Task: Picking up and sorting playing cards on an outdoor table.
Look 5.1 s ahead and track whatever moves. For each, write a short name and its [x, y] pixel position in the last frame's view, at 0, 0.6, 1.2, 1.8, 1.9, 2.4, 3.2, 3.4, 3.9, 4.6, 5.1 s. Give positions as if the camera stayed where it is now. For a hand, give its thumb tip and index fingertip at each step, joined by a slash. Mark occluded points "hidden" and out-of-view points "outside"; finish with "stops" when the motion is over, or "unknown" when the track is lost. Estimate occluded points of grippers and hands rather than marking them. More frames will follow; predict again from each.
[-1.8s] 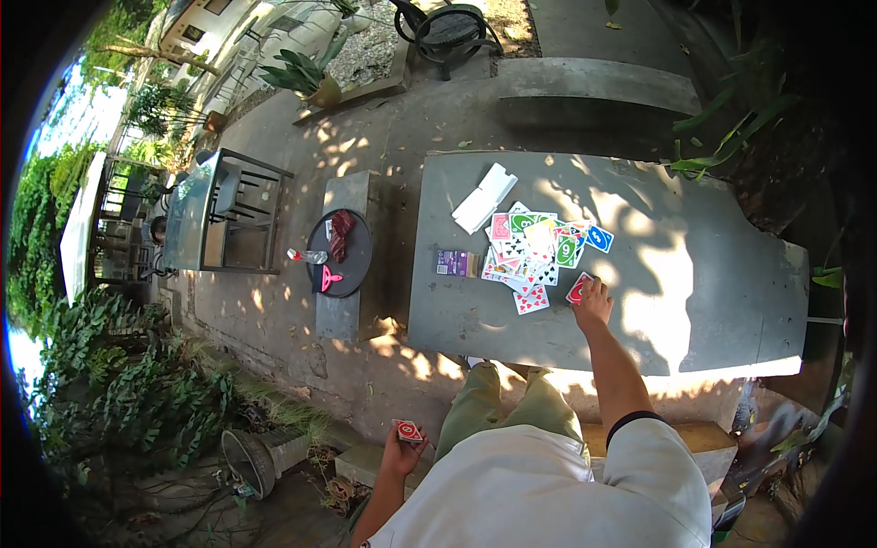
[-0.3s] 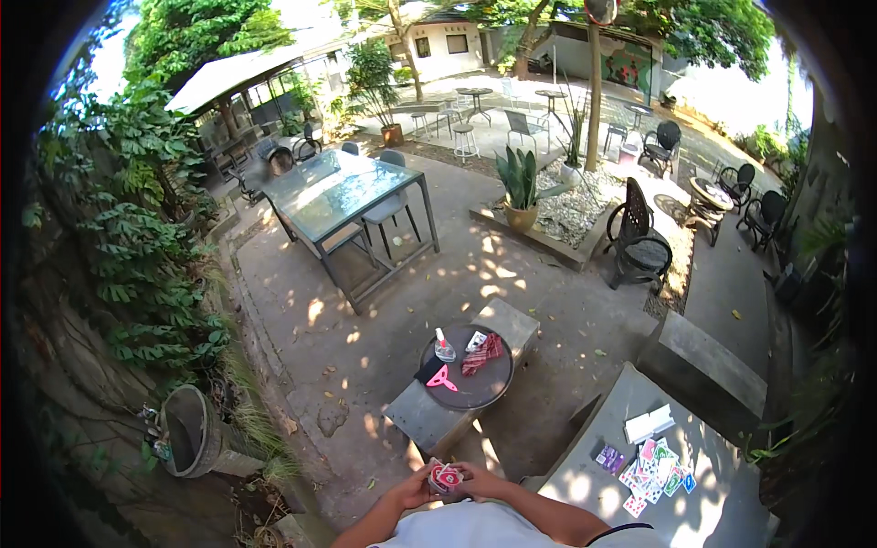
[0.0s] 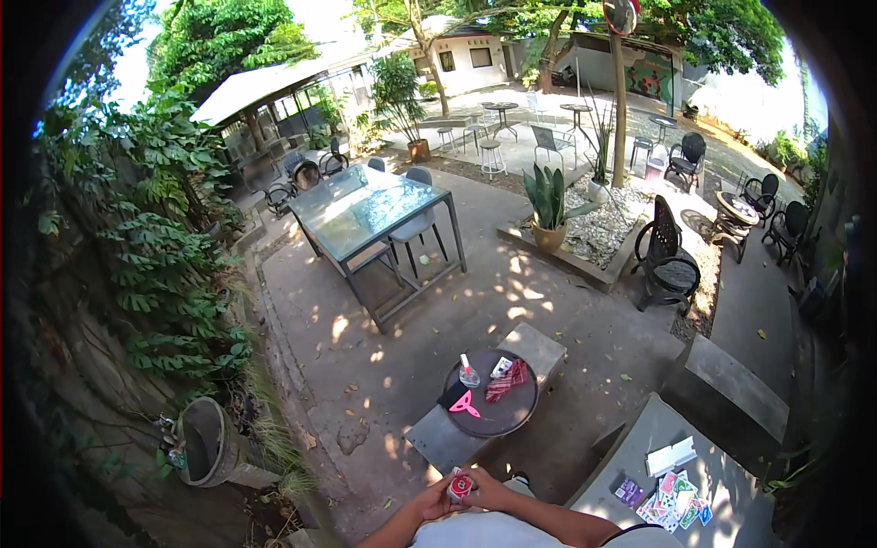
stack of UNO cards: [460, 488] [523, 411] [606, 366] [640, 352] [643, 360] [650, 379] [680, 343] [685, 327] [691, 312] [715, 387] [723, 408]
red UNO 8 card: [460, 486] [524, 409] [607, 366] [640, 352] [643, 360] [650, 379] [680, 343] [685, 327] [691, 312] hidden hidden
green UNO 8 card: [681, 487] [681, 487] [681, 487] [681, 487] [681, 487] [681, 487] [681, 487] [681, 487] [681, 491] [746, 360] [750, 374]
left hand: [451, 473]/[468, 478] [515, 394]/[531, 407] [608, 356]/[610, 373] [647, 346]/[646, 359] [652, 355]/[650, 368] [660, 376]/[661, 387] [689, 343]/[689, 350] [693, 328]/[692, 334] [699, 315]/[697, 320] [731, 397]/[713, 403] [725, 408]/[728, 425]
right hand: [462, 499]/[460, 472] [522, 427]/[525, 400] [601, 373]/[615, 363] [629, 349]/[649, 349] [633, 356]/[652, 359] [653, 404]/[656, 411] [666, 485]/[661, 482] [657, 500]/[651, 494] [655, 500]/[654, 496] [715, 393]/[708, 392] [713, 392]/[708, 386]

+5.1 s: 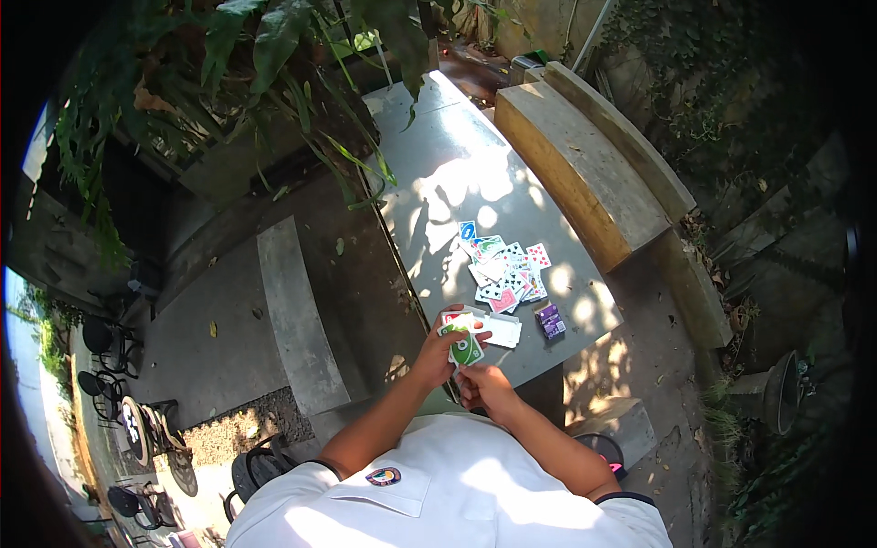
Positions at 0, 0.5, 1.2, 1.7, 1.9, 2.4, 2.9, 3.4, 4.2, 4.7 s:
stack of UNO cards: [459, 336] [465, 335] [496, 383] [515, 401] [514, 402] [521, 415] [503, 356] [492, 334] [495, 349] [514, 378]
green UNO 8 card: [463, 344] [463, 321] hidden hidden hidden hidden [499, 331] [486, 309] [492, 325] [515, 352]
yellow UNO card: [492, 269] [492, 269] [492, 269] [492, 279] [494, 277] [492, 273] [496, 324] hidden hidden hidden
left hand: [464, 334]/[461, 309] [472, 307]/[490, 320] [491, 293]/[493, 303] [497, 286]/[496, 297] [497, 285]/[498, 293] [498, 281]/[502, 287] [490, 326]/[494, 330] [491, 322]/[497, 335] [503, 329]/[503, 345] [486, 267]/[478, 253]
right hand: [463, 368]/[461, 379] [450, 356]/[469, 332] [482, 373]/[500, 378] [498, 402]/[513, 405] [499, 404]/[512, 406] [507, 412]/[519, 415] [486, 366]/[511, 353] [472, 343]/[499, 331] [470, 351]/[504, 343] [492, 381]/[520, 380]

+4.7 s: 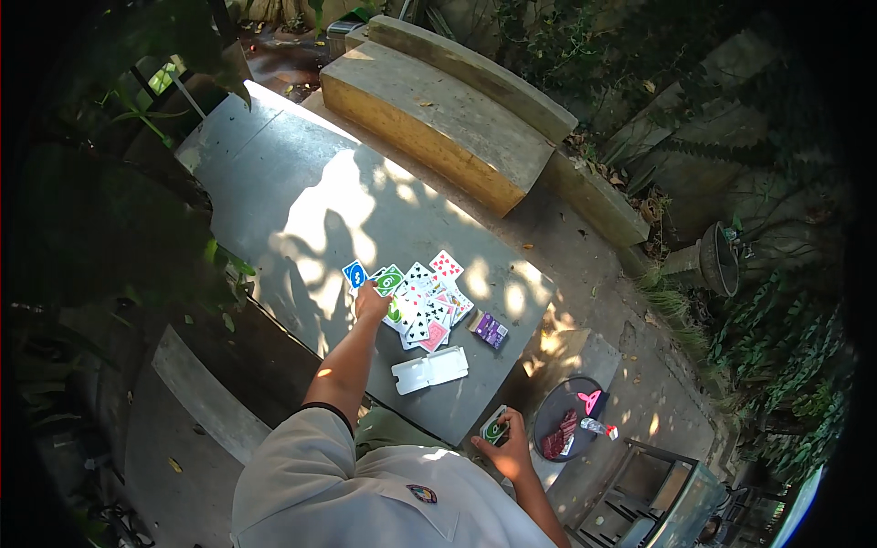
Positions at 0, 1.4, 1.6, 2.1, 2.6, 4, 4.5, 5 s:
stack of UNO cards: [495, 427] [452, 406] [445, 404] [442, 394] [446, 391] [494, 418] [438, 431] [432, 442]
green UNO 8 card: [495, 427] [452, 406] [446, 404] [442, 394] [446, 391] [494, 418] [439, 434] [433, 444]
green UNO 6 card: [388, 281] [433, 391] [431, 405] hidden hidden hidden hidden hidden
red UNO action card: hidden [382, 291] [382, 291] [382, 291] [382, 291] [398, 321] hidden hidden
left hand: [392, 298]/[374, 285] [439, 371]/[446, 361] [449, 375]/[458, 375] [429, 375]/[450, 382] [443, 367]/[461, 375] [394, 340]/[378, 315] [424, 424]/[442, 395] [417, 418]/[433, 410]
right hand: [476, 441]/[500, 425] [446, 427]/[456, 399] [440, 430]/[443, 399] [433, 423]/[448, 391] [436, 408]/[457, 380] [475, 426]/[497, 413] [439, 453]/[442, 421] [437, 463]/[436, 433]

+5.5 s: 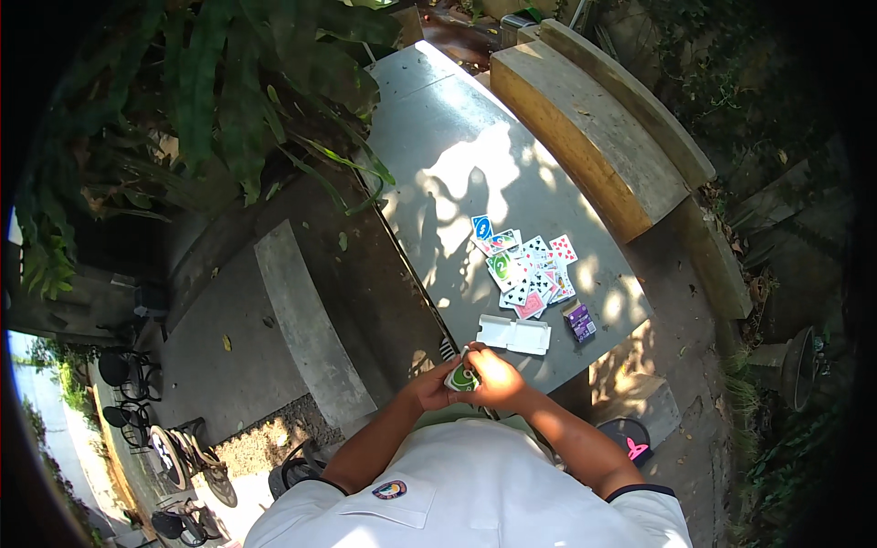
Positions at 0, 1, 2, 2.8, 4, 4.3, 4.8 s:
stack of UNO cards: [463, 374] [407, 399] [449, 386] [457, 383] [422, 374] [467, 347] [499, 338]
green UNO 8 card: [463, 374] [407, 399] [451, 388] hidden hidden hidden hidden
green UNO 2 card: [503, 267] [499, 284] [485, 351] [458, 388] [421, 374] [464, 351] hidden
green UNO reverse card: hidden hidden [515, 303] [515, 303] [497, 312] [480, 349] [500, 348]
left hand: [453, 355]/[475, 362] [398, 382]/[419, 381] [445, 376]/[446, 364] [450, 364]/[460, 354] [418, 361]/[422, 352] [460, 326]/[465, 325] [496, 322]/[502, 317]
right hand: [459, 391]/[470, 360] [503, 304]/[503, 298] [483, 365]/[486, 346] [452, 406]/[461, 373] [491, 327]/[509, 313] [473, 356]/[482, 347] [496, 377]/[504, 365]

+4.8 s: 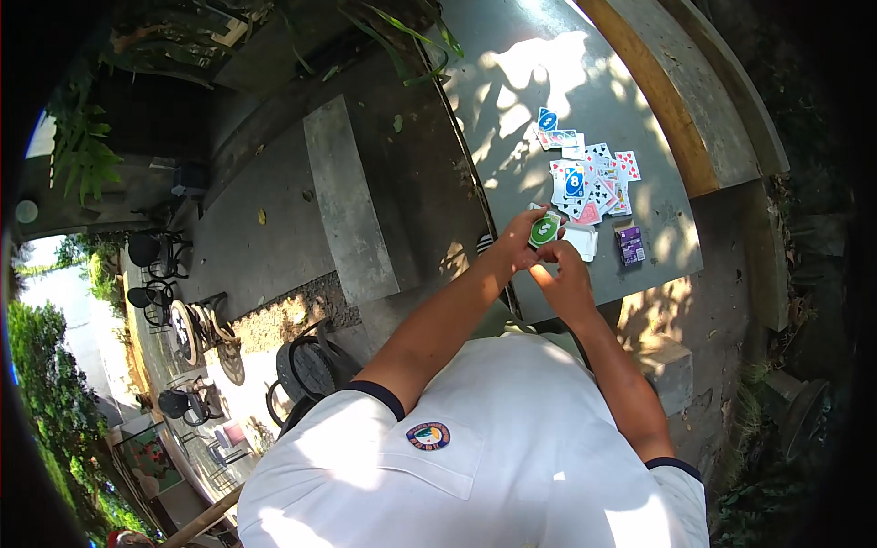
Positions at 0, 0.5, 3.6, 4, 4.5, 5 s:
stack of UNO cards: [543, 229] [538, 196] [549, 222] [577, 280] [574, 264] [572, 243]
green UNO reverse card: [544, 229] [537, 190] hidden hidden hidden hidden
blue UNO 8 card: [574, 182] [574, 182] [552, 216] [582, 272] [578, 256] [574, 238]
black UNO wild card: [558, 138] [558, 138] [558, 138] [565, 138] [563, 147] [568, 216]
left hand: [543, 210]/[551, 208] [538, 175]/[551, 181] [556, 194]/[552, 211] [552, 159]/[551, 137] [549, 166]/[554, 145] [546, 234]/[581, 218]
right hand: [532, 264]/[544, 252] [466, 305]/[467, 295] [525, 226]/[554, 223] [555, 275]/[581, 285] [551, 266]/[580, 269] [548, 251]/[578, 248]

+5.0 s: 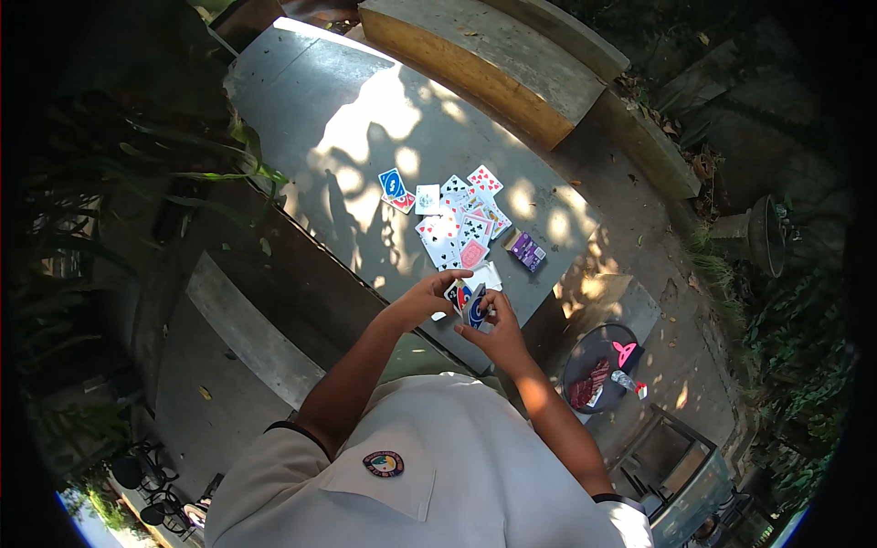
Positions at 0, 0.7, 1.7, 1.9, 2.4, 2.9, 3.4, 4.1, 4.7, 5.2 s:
stack of UNO cards: [476, 308] [484, 327] [463, 301] [470, 296] [484, 292] [516, 320] [511, 314] [477, 297] [438, 325] [377, 342]
blue UNO 8 card: [476, 308] [484, 327] [463, 301] [470, 296] [484, 292] [516, 320] [511, 314] [477, 297] [438, 325] [377, 342]
black UNO wild card: [459, 295] [491, 300] hidden hidden hidden hidden hidden hidden hidden hidden
blue UNO reverse card: [392, 184] [392, 184] [392, 184] [392, 184] [392, 184] [393, 182] [395, 194] [467, 288] hidden hidden
left hand: [450, 313]/[471, 275] [479, 282]/[490, 288] [456, 269]/[480, 281] [467, 264]/[488, 279] [477, 266]/[486, 288] [397, 203]/[387, 175] [391, 200]/[383, 188] [454, 297]/[455, 291] [424, 304]/[446, 314] [370, 323]/[390, 324]
right hand: [460, 329]/[483, 309] [473, 351]/[497, 323] [460, 327]/[473, 295] [468, 318]/[480, 288] [473, 313]/[494, 287] [500, 335]/[525, 318] [496, 330]/[520, 313] [471, 316]/[488, 289] [435, 351]/[443, 316] [400, 279]/[410, 261]

